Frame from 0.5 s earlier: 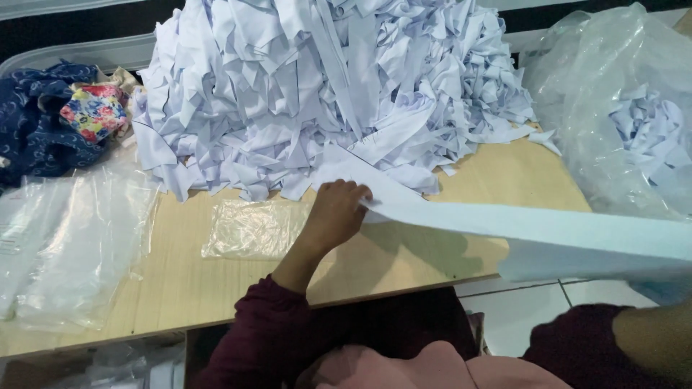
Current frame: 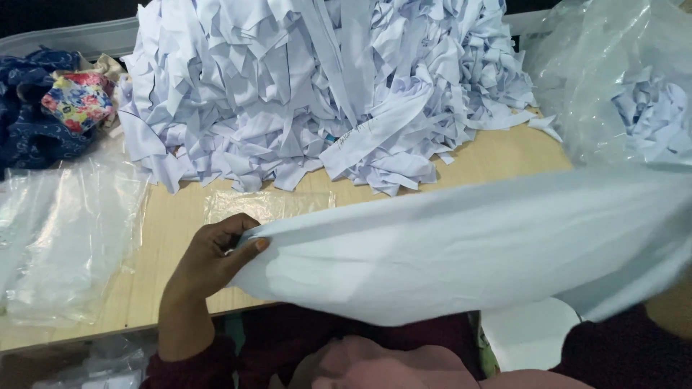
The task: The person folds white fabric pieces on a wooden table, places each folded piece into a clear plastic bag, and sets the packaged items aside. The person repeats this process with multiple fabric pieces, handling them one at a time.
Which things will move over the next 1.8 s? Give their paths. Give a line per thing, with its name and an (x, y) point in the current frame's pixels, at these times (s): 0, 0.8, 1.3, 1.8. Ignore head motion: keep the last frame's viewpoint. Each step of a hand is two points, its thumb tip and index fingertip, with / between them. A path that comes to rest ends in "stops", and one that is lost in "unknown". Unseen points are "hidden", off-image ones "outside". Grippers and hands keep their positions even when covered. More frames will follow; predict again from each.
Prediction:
long white fabric piece: (476, 246) (379, 235) (358, 238) (395, 231)
left hand: (264, 240)/(263, 239) (213, 264)/(204, 263) (157, 256)/(160, 262) (368, 204)/(380, 192)
right hand: (627, 147)/(622, 139) (470, 209)/(479, 185) (426, 264)/(419, 248) (469, 240)/(462, 220)

